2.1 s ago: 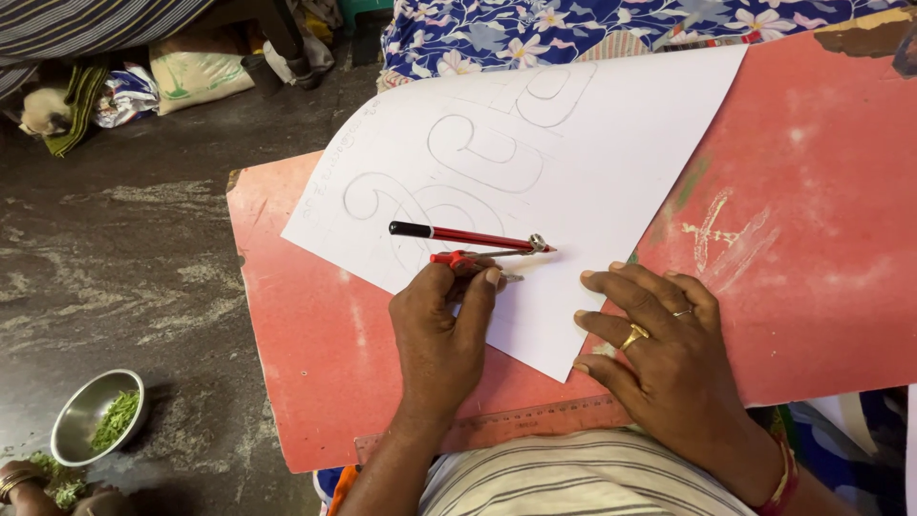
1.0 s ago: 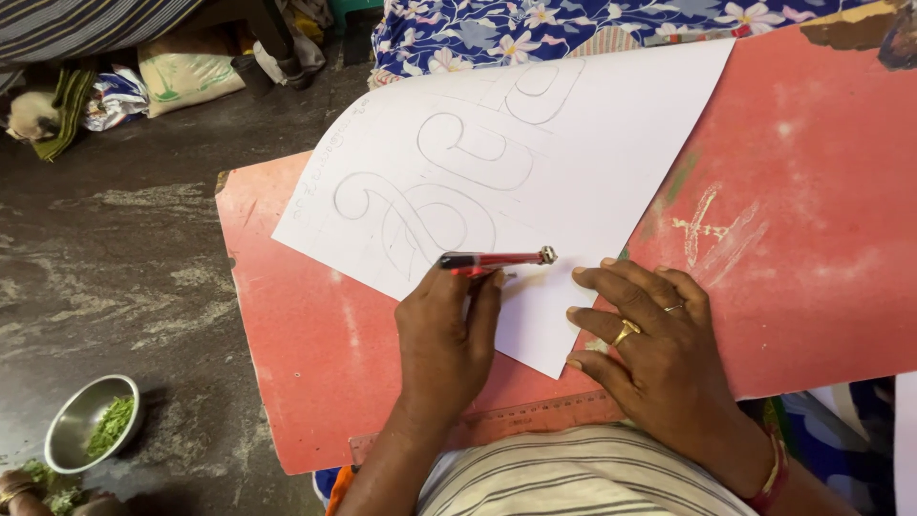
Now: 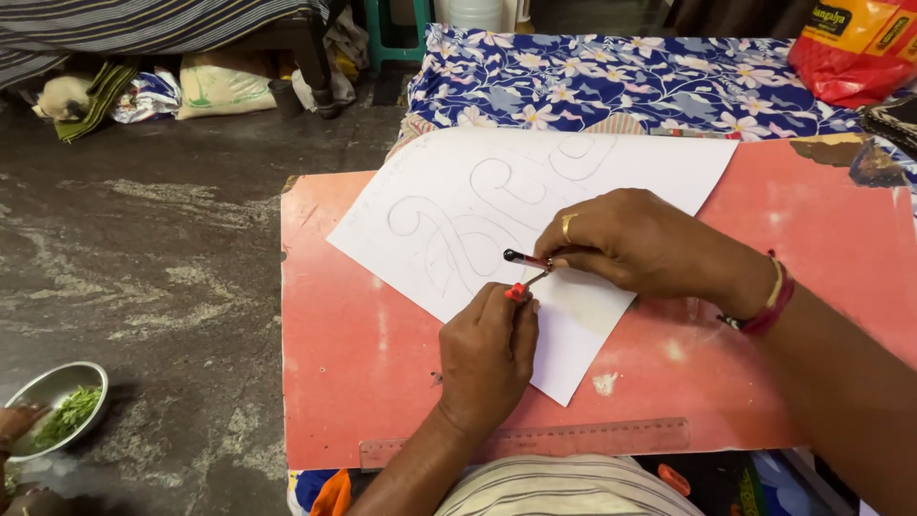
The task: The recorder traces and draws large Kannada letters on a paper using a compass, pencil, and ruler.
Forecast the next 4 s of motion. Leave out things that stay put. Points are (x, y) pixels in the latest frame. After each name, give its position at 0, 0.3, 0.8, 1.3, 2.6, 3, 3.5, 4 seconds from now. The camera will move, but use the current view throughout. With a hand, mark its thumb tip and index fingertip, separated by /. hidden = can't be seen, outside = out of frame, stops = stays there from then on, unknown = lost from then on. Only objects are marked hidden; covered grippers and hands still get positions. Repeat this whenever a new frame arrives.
drawing compass with red pencil: (530, 274) (527, 274) (540, 273) (586, 290) (577, 355) (592, 307) (546, 261) (528, 270)
left hand: (531, 302)/(520, 306) (531, 306)/(519, 313) (537, 302)/(526, 306) (539, 307)/(533, 310) (545, 344)/(549, 335) (532, 322)/(540, 313) (532, 306)/(519, 308) (532, 306)/(518, 311)
right hand: (555, 267)/(541, 256) (543, 264)/(532, 253) (556, 262)/(544, 248) (599, 293)/(581, 285) (553, 377)/(555, 362) (591, 332)/(582, 315) (559, 265)/(564, 257) (538, 260)/(528, 241)

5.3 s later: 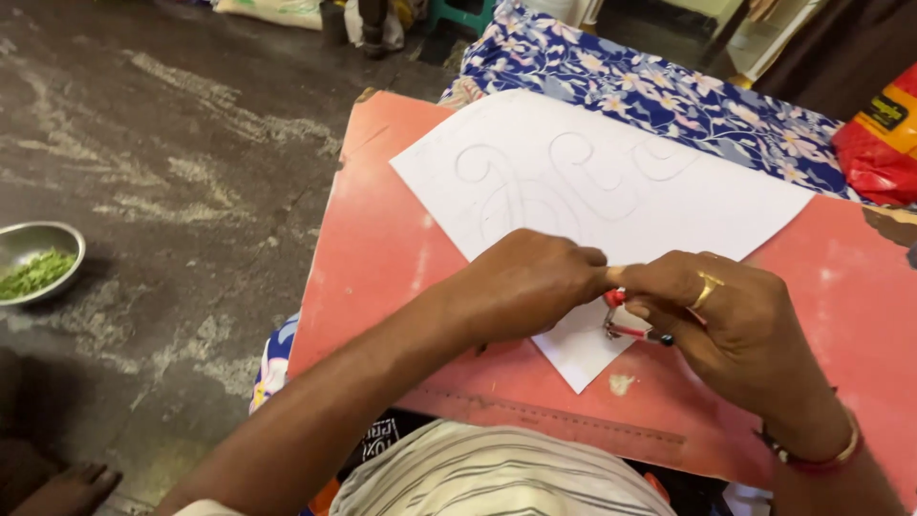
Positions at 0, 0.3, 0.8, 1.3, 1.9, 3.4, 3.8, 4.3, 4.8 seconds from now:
drawing compass with red pencil: (620, 318) (615, 334) (570, 317) (569, 279) (581, 319) (614, 290) (619, 290) (614, 295) (604, 298)
white paper with outlined letters: (590, 204) (590, 204) (590, 204) (590, 204) (590, 204) (575, 221) (580, 223) (586, 206) (712, 191)
left hand: (572, 289)/(593, 291) (576, 297)/(595, 298) (532, 244)/(548, 239) (523, 245)/(540, 239) (525, 245)/(541, 240) (593, 286)/(589, 281) (594, 286)/(587, 283) (596, 286)/(592, 286) (580, 300)/(573, 296)
right hand: (635, 305)/(620, 276) (618, 325)/(604, 305) (581, 307)/(579, 292) (585, 275)/(594, 263) (613, 322)/(606, 302) (815, 197)/(864, 175) (785, 187)/(807, 162) (821, 116)/(816, 109) outside

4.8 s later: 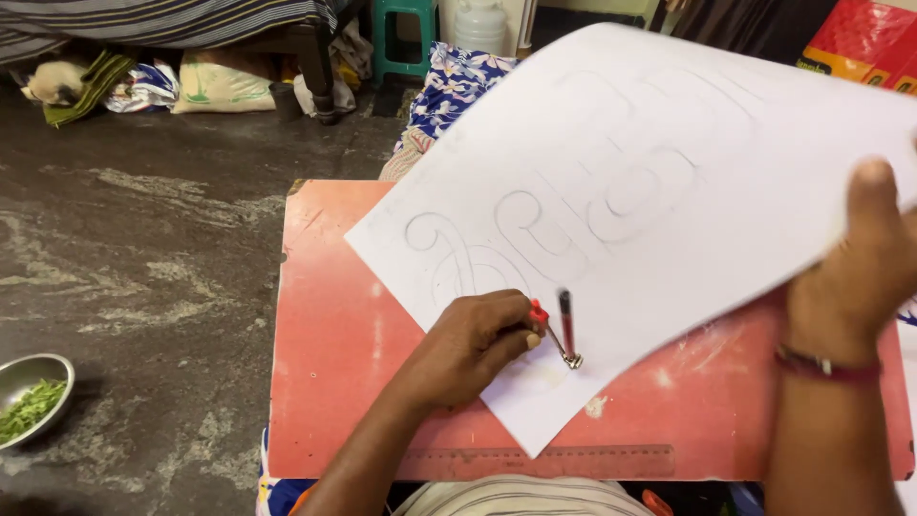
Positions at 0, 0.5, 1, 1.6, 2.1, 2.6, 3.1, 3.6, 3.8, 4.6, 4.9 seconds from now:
drawing compass with red pencil: (557, 333) (492, 290) (464, 256) (466, 255) (467, 249) (379, 270) (454, 286) (479, 287) (484, 291) (490, 292) (483, 269)
white paper with outlined letters: (630, 208) (633, 245) (624, 251) (615, 257) (595, 248) stops
small orange eraser: (656, 503) (656, 503) (656, 503) (656, 503) (656, 503) (656, 503) (677, 510) (697, 515) (668, 466) (574, 307) (593, 300)
left hand: (534, 340)/(528, 337) (502, 301)/(512, 291) (482, 273)/(492, 262) (484, 273)/(495, 264) (483, 271)/(492, 261) (397, 293)/(402, 275) (459, 314)/(466, 301) (478, 322)/(485, 321) (483, 328)/(490, 329) (493, 326)/(496, 332) (494, 300)/(499, 305)
right hand: (868, 165)/(892, 133) (831, 209)/(883, 189) (821, 212)/(891, 178) (649, 379)/(677, 336) (600, 403)/(651, 325) (590, 396)/(637, 318) (655, 508)/(634, 490) outside/(683, 498) (720, 396)/(706, 372) (576, 313)/(570, 301) (596, 304)/(592, 285)

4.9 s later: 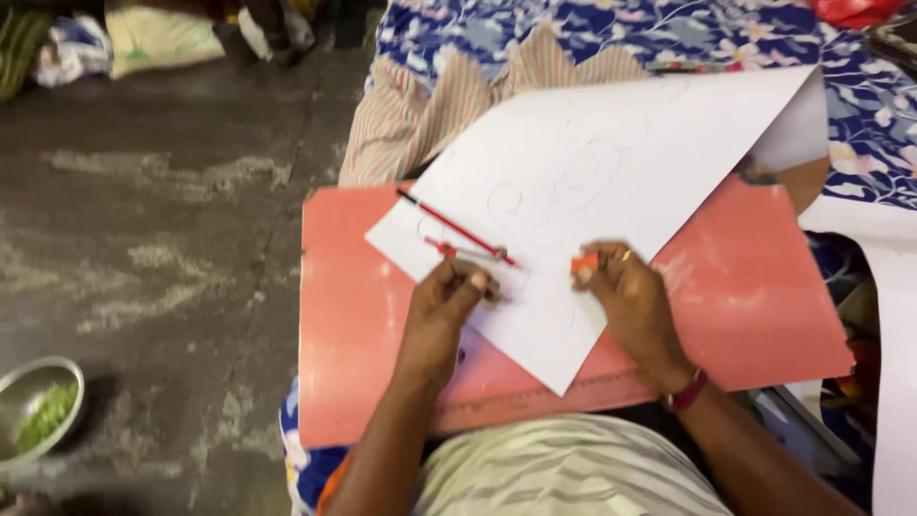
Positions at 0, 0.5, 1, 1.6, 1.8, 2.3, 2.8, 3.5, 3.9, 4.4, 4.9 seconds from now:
drawing compass with red pencil: (470, 248) (479, 262) (502, 279) (482, 392) stops
small orange eraser: (583, 264) (577, 299) (586, 292) (573, 296) (570, 298) (515, 316) (517, 334) (520, 335) (518, 339) (551, 339) (531, 331)
left hand: (484, 277)/(490, 281) (485, 291)/(488, 300) (488, 299)/(498, 300) (457, 376)/(463, 375) (471, 376)/(463, 380) (487, 340)/(476, 288) (488, 340)/(482, 288) (486, 338)/(488, 290) (485, 335)/(490, 291) (489, 333)/(492, 289) (486, 335)/(505, 289)
right hand: (587, 267)/(581, 248) (577, 308)/(570, 292) (587, 297)/(579, 282) (572, 300)/(567, 289) (569, 302)/(567, 290) (517, 321)/(516, 308) (525, 335)/(515, 327) (523, 336)/(519, 330) (525, 338)/(520, 332) (556, 340)/(548, 336) (535, 332)/(533, 326)

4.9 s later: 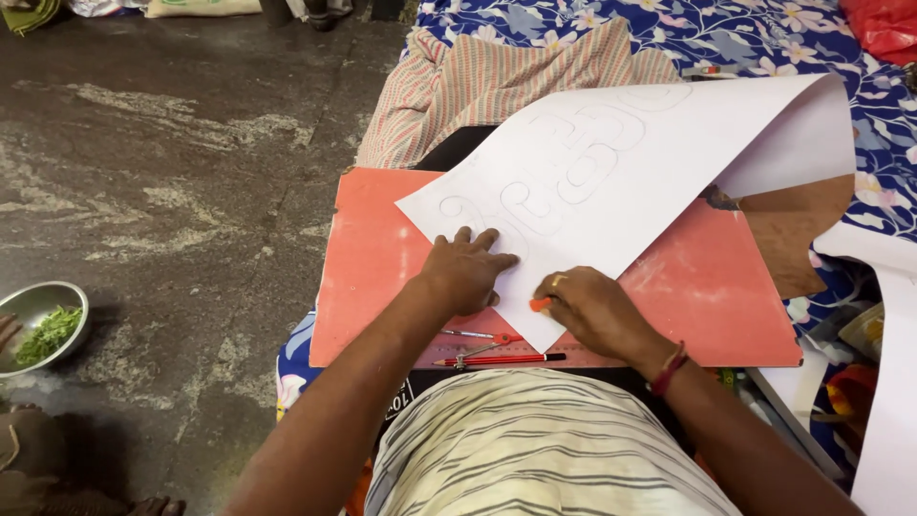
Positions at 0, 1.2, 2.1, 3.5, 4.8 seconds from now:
small orange eraser: (539, 304) (547, 256) (565, 286) (553, 312) (579, 255)
left hand: (492, 305)/(515, 261) (489, 304)/(520, 265) (491, 304)/(522, 264) (492, 305)/(525, 265) (484, 358)/(479, 347)
right hand: (543, 305)/(541, 299) (548, 257)/(550, 254) (572, 289)/(566, 285) (557, 325)/(551, 318) (579, 266)/(578, 250)

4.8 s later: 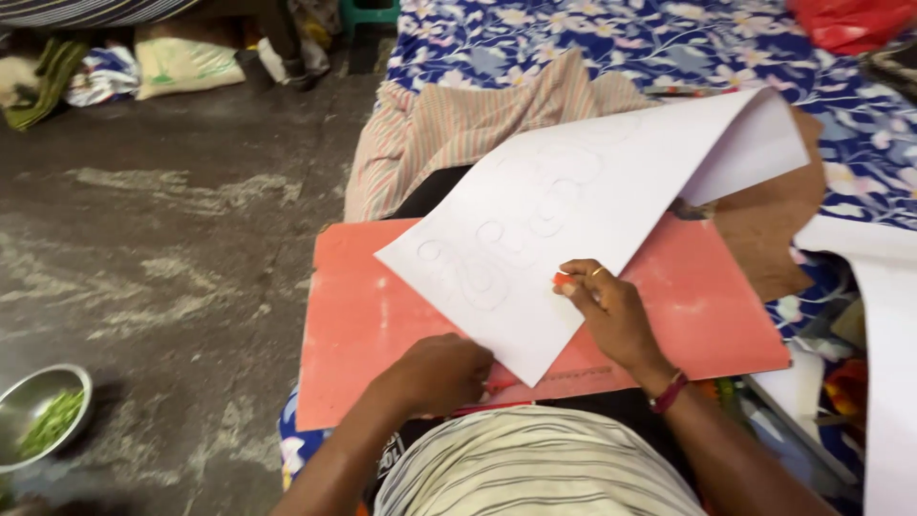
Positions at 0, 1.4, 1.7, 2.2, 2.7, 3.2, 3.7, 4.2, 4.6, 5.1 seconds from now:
drawing compass with red pencil: (490, 393) (516, 347) (518, 350) (521, 348) (516, 341) (506, 308) (507, 288) (533, 274) stops
white paper with outlined letters: (566, 218) (542, 233) (542, 234) (539, 200) (568, 202) (572, 231) stops
left hand: (481, 392)/(476, 382) (511, 338)/(500, 345) (514, 339)/(501, 348) (515, 345)/(504, 348) (509, 338)/(499, 345) (490, 311)/(491, 314) (493, 296)/(497, 300) (523, 286)/(521, 286) (526, 296)/(523, 297) (529, 305)/(525, 304)
right hand: (564, 291)/(562, 275) (707, 86)/(731, 66) (702, 107)/(710, 90) (629, 78)/(641, 45) (672, 164)/(694, 135) (768, 416)/(765, 419) (768, 379)/(769, 370) (559, 299)/(549, 275) (559, 293)/(550, 278) (558, 289)/(544, 276)

